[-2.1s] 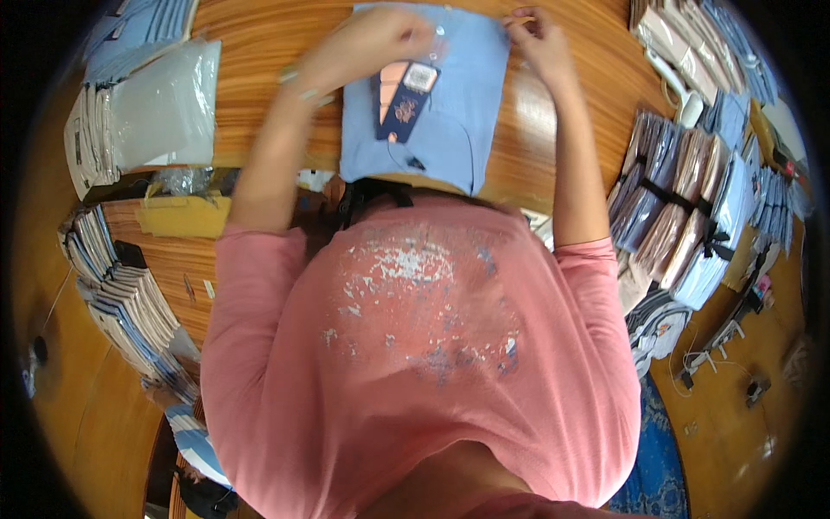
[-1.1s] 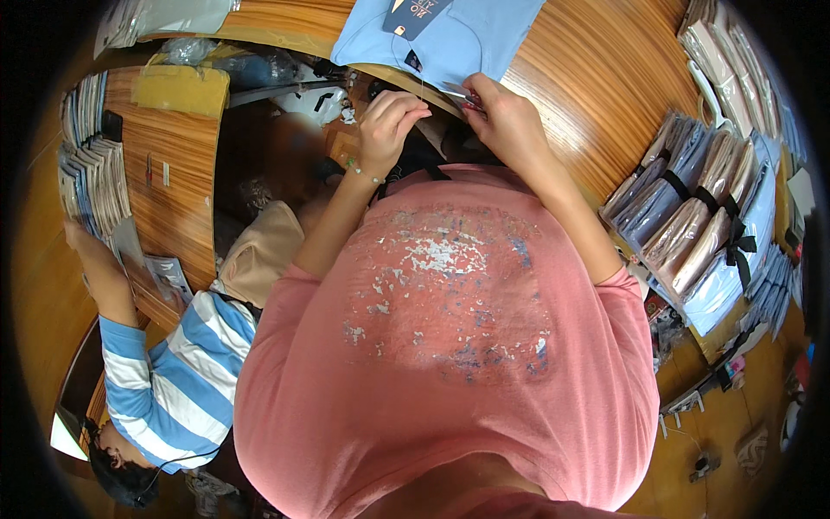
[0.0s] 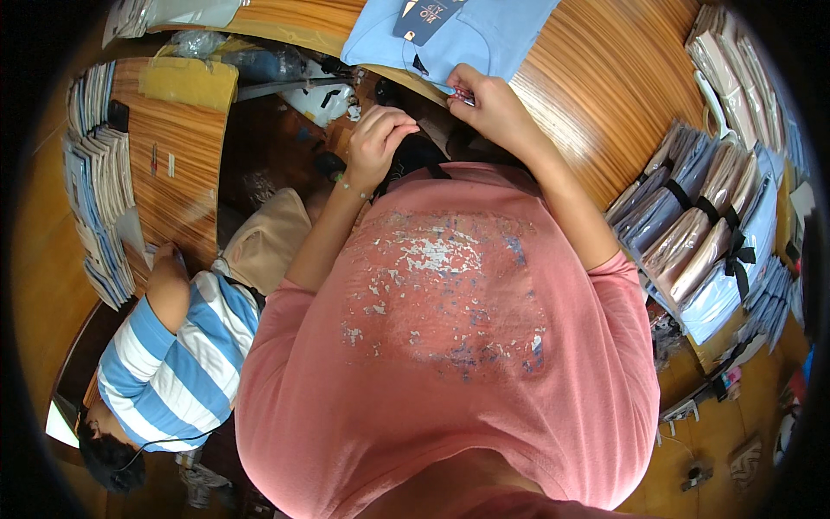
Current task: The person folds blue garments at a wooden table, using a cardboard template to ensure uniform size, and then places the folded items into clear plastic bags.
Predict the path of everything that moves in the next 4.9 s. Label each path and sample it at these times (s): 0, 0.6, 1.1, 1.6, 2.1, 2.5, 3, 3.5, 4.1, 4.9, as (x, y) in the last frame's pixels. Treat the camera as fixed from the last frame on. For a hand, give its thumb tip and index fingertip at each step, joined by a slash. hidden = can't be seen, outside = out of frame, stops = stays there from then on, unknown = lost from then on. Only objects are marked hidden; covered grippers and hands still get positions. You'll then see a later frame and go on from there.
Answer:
folded light blue shirt: (451, 29) (450, 37) (448, 41) (447, 40) (447, 40) (446, 40) (463, 22) (455, 0) (463, 10) (461, 22)
navy hang tags: (427, 16) (427, 16) (427, 16) (427, 16) (427, 16) (427, 16) (426, 1) (497, 41) (539, 45) (489, 7)
red thread snips: (460, 95) (534, 90) (509, 126) (496, 123) (489, 125) (506, 118) (644, 90) stops
left hand: (413, 125)/(407, 123) (480, 119)/(468, 106) (450, 134)/(447, 130) (461, 157)/(461, 153) (460, 155)/(464, 150) (438, 157)/(444, 148) (421, 6)/outside outside (427, 72)/(435, 64) (373, 51)/(373, 46)
right hand: (452, 104)/(454, 85) (523, 97)/(537, 87) (502, 135)/(516, 118) (492, 133)/(502, 118) (490, 132)/(501, 120) (503, 123)/(517, 109) (530, 58)/(540, 41) (472, 56)/(458, 29) (520, 28)/(531, 19) (499, 99)/(511, 97)

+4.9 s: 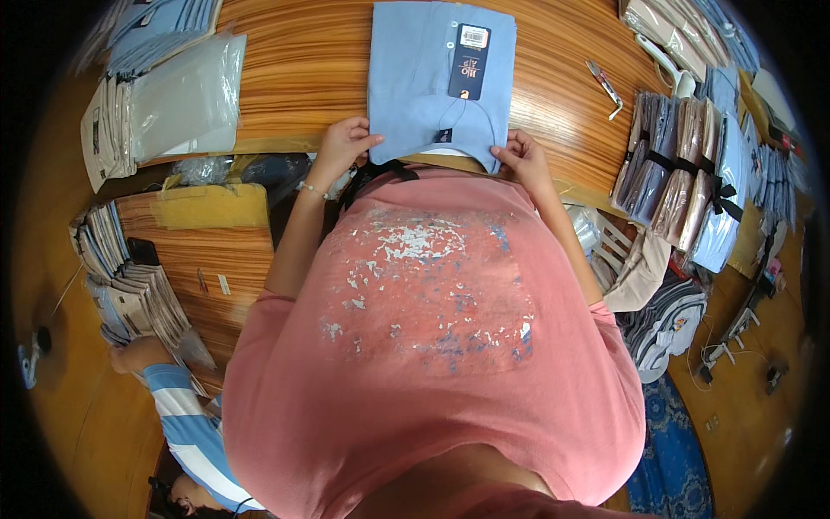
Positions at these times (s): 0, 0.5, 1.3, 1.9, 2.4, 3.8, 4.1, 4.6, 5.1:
clear plastic bag: (185, 101) (185, 101) (164, 105) (173, 104) (167, 104) outside outside outside outside
left hand: (380, 137)/(375, 131) (425, 170)/(446, 149) (189, 106)/(189, 94) (217, 97)/(202, 88) (212, 103)/(201, 90) outside outside outside outside
right hand: (497, 143)/(504, 136) (502, 151)/(510, 139) (213, 82)/(219, 75) (239, 84)/(241, 79) (246, 61)/(247, 43) (463, 37)/(463, 12) outside outside outside

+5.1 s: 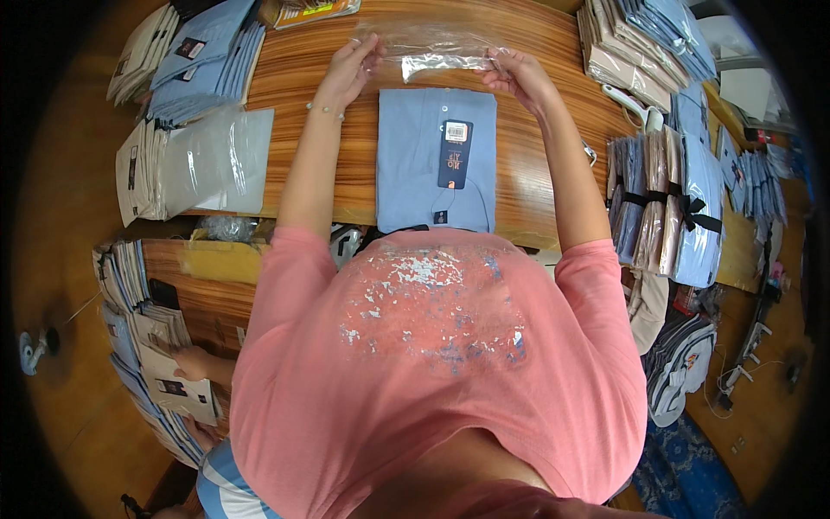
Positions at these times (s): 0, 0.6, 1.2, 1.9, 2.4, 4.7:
clear plastic bag: (434, 45) (425, 48) (426, 48) (435, 53) (438, 65) (434, 105)
left hand: (374, 42)/(381, 43) (383, 68)/(390, 63) (387, 82)/(385, 83) (395, 87)/(391, 83) (394, 105)/(394, 84) (387, 147)/(385, 135)
right hand: (487, 58)/(476, 61) (477, 63)/(476, 67) (480, 94)/(482, 96) (486, 99)/(487, 100) (490, 104)/(488, 103) (485, 158)/(484, 152)

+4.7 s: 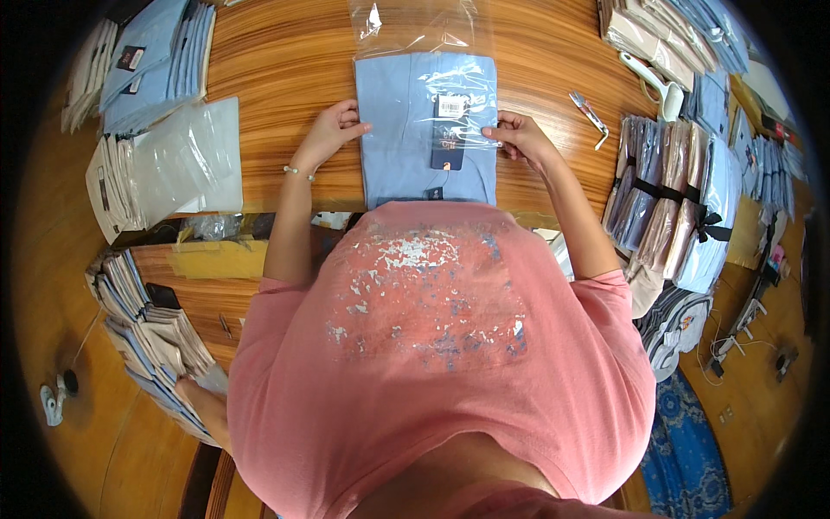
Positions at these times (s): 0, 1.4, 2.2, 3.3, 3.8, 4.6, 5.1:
folded light blue shirt: (427, 130) (422, 131) (410, 51) (459, 66) (455, 66) (449, 62) (452, 72)
navy hang tags: (449, 131) (449, 131) (425, 24) hidden hidden hidden hidden
clear plastic bag: (421, 71) (418, 109) (413, 72) (454, 78) (454, 81) (448, 76) (452, 86)
left hand: (370, 124)/(367, 108) (371, 181)/(359, 151) (365, 135)/(353, 120) (467, 154)/(479, 148) (442, 160)/(449, 141) (455, 185)/(458, 156) (480, 125)/(496, 109)
right hand: (483, 131)/(481, 121) (481, 174)/(479, 166) (477, 131)/(485, 138) (506, 108)/(508, 87) (464, 140)/(456, 129) (464, 120)/(455, 100) (422, 164)/(415, 151)

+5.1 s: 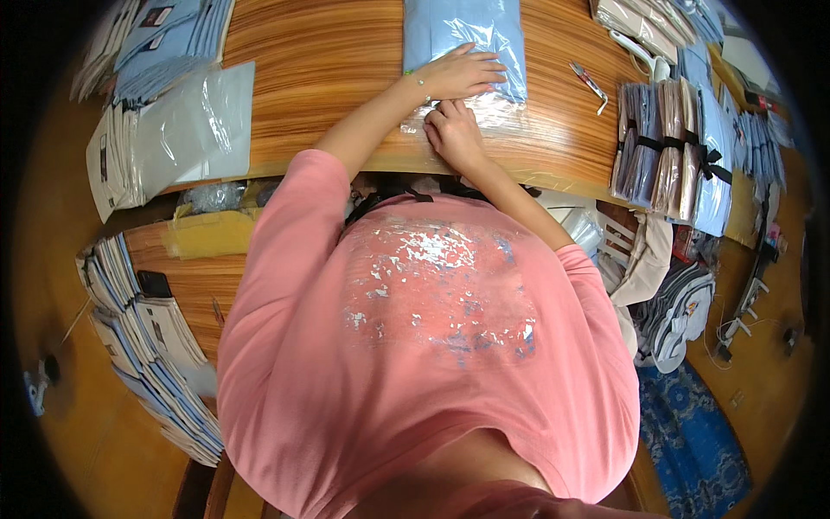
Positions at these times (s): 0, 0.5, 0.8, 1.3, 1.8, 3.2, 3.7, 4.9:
clear plastic bag: (464, 54) (462, 56) (461, 53) (461, 50) (464, 57) (459, 59) (458, 43) (456, 38)
left hand: (491, 91)/(505, 77) (479, 98)/(498, 81) (479, 98)/(498, 81) (479, 97)/(496, 79) (473, 98)/(494, 80) (402, 109)/(403, 99) (399, 55)/(400, 61) (401, 49)/(401, 36)
right hand: (435, 128)/(429, 116) (433, 162)/(432, 155) (467, 167)/(464, 157) (504, 133)/(502, 123) (504, 144)/(503, 138) (515, 118)/(516, 112) (518, 66)/(514, 68) (511, 66)/(510, 53)

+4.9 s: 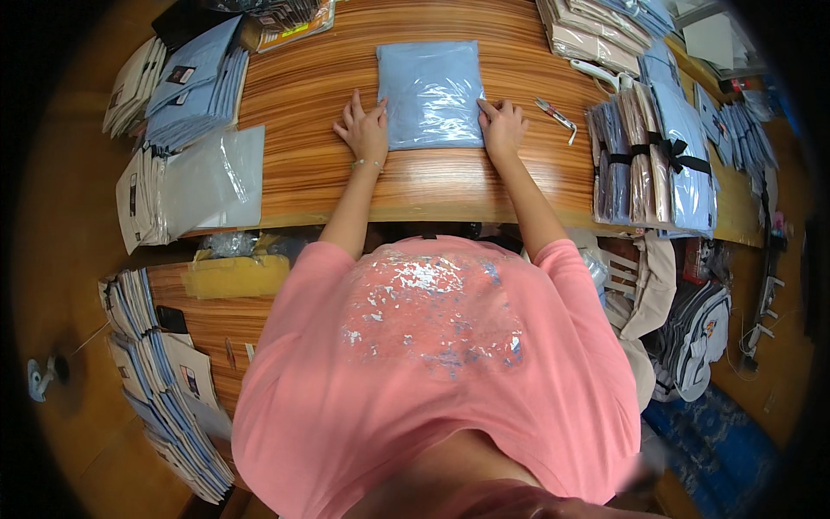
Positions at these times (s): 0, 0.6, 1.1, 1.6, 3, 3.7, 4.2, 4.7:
folded light blue shirt: (431, 95) (424, 97) (430, 61) (433, 110) (425, 123) (295, 60) (174, 70) hidden
navy hang tags: hidden hidden (418, 85) (427, 124) (418, 113) (293, 78) (161, 73) hidden
clear plastic bag: (431, 96) (424, 97) (430, 61) (433, 110) (425, 123) (295, 60) (174, 70) hidden
left hand: (385, 112)/(384, 100) (381, 142)/(367, 116) (369, 36)/(358, 20) (424, 67)/(419, 56) (408, 70)/(395, 62) (239, 96)/(238, 85) (140, 89)/(141, 93) (483, 190)/(504, 156)
right hand: (483, 114)/(480, 102) (482, 141)/(489, 116) (492, 27)/(491, 16) (428, 64)/(430, 51) (432, 64)/(441, 49) (426, 49)/(422, 31) (449, 139)/(447, 125) (479, 245)/(477, 233)

